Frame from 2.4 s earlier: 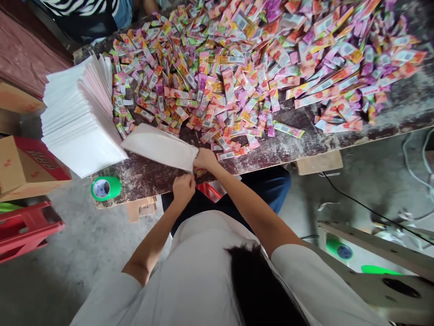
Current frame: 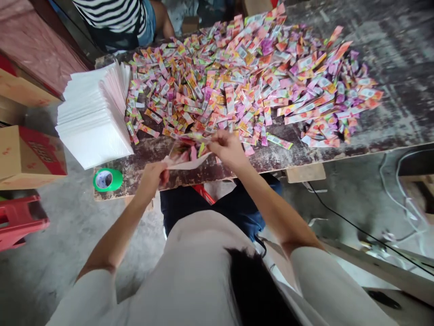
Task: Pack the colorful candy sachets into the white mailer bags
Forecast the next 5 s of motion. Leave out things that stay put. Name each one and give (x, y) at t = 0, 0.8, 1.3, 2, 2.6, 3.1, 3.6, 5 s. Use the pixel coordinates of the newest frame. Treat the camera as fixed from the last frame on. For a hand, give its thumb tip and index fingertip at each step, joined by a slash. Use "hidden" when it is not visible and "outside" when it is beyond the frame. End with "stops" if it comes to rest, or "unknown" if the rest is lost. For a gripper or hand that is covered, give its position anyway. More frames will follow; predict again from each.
white mailer bag: (187, 156) (189, 165) (201, 130) (197, 172) (192, 164) (192, 179) (187, 184) hidden
bunch of colorful candy sachets: (188, 150) (196, 145) (200, 143) hidden hidden hidden hidden hidden
left hand: (164, 167)/(161, 186) (176, 145)/(179, 134) (184, 140)/(181, 141) (187, 157)/(184, 149) (178, 154)/(179, 151) (182, 163)/(181, 163) (178, 166)/(178, 165) (166, 159)/(168, 162)
right hand: (208, 145)/(214, 150) (183, 142)/(187, 148) (210, 145)/(215, 143) (187, 145)/(188, 143) (286, 163)/(290, 166) (211, 163)/(213, 167) (184, 186)/(179, 170) outside

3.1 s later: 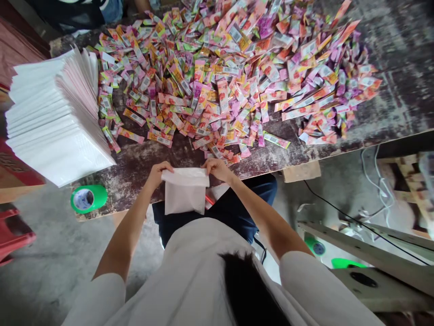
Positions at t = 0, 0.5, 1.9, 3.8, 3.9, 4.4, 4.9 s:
left hand: (173, 172)/(171, 172) (168, 176)/(168, 174) (153, 171)/(157, 171) unknown
right hand: (205, 170)/(207, 173) (177, 198)/(170, 180) outside (204, 132)/(201, 124) (202, 132)/(197, 129) (207, 120)/(206, 118) (208, 116)/(212, 110)

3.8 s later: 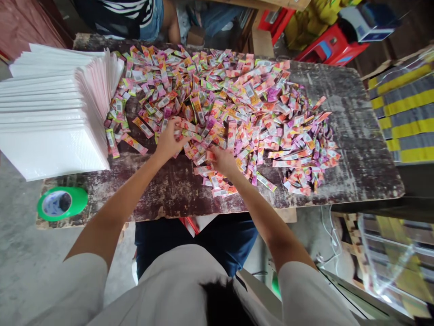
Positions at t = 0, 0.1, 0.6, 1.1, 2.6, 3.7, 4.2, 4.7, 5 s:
bunch of colorful candy sachets: hidden hidden hidden hidden (251, 142) (251, 144) (242, 134) (233, 135) (240, 136)
right hand: (210, 160)/(209, 152) (209, 159)/(204, 155) (217, 152)/(216, 149) (217, 146)/(221, 143) (239, 144)/(242, 143) (241, 141)/(242, 142) (229, 136)/(229, 139) (219, 140)/(224, 137) (229, 142)/(233, 142)

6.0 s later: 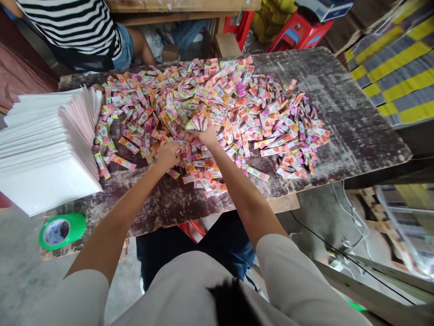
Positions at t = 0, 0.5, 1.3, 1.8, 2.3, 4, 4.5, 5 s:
bunch of colorful candy sachets: (199, 123) (220, 123) (247, 135) (243, 150) hidden (182, 115) (183, 113) (191, 151)
left hand: (179, 152)/(181, 150) (179, 147)/(179, 145) (171, 145)/(172, 142) (168, 137)/(166, 135) (186, 161)/(182, 159) (142, 137)/(139, 137) (145, 140)/(140, 136) (165, 162)/(158, 154)
right hand: (190, 131)/(194, 126) (209, 120)/(209, 126) (236, 131)/(228, 140) (229, 153)/(230, 153) unknown

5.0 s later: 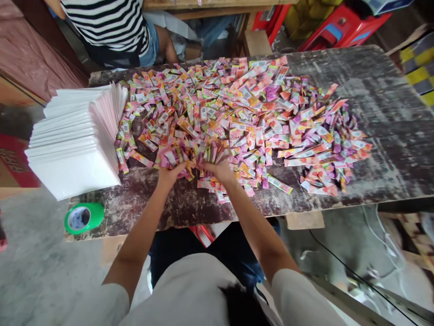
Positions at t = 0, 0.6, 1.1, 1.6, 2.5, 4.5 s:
white mailer bag: (76, 174) (76, 174) (76, 174) (79, 176) (153, 198) (175, 186)
bunch of colorful candy sachets: (212, 154) (197, 214) (197, 211) (205, 206) (193, 199) hidden
left hand: (185, 163)/(177, 155) (205, 227)/(204, 196) (186, 211)/(181, 189) (104, 182)/(99, 174) (179, 211)/(180, 211) (190, 222)/(185, 208)
right hand: (199, 161)/(202, 153) (194, 246)/(193, 225) (185, 226)/(187, 210) (196, 216)/(200, 204) (196, 210)/(197, 198) unknown

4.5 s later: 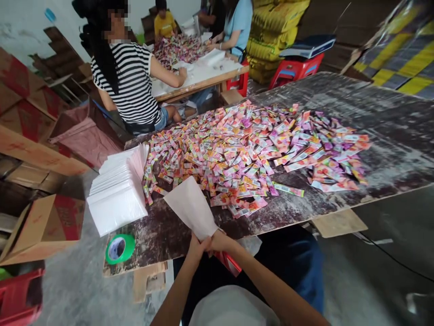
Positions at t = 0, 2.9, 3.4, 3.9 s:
white mailer bag: (191, 206) (205, 216) stops
left hand: (209, 237)/(204, 227) (198, 221)/(200, 223) (205, 224)/(204, 213) (214, 238)/(219, 225)

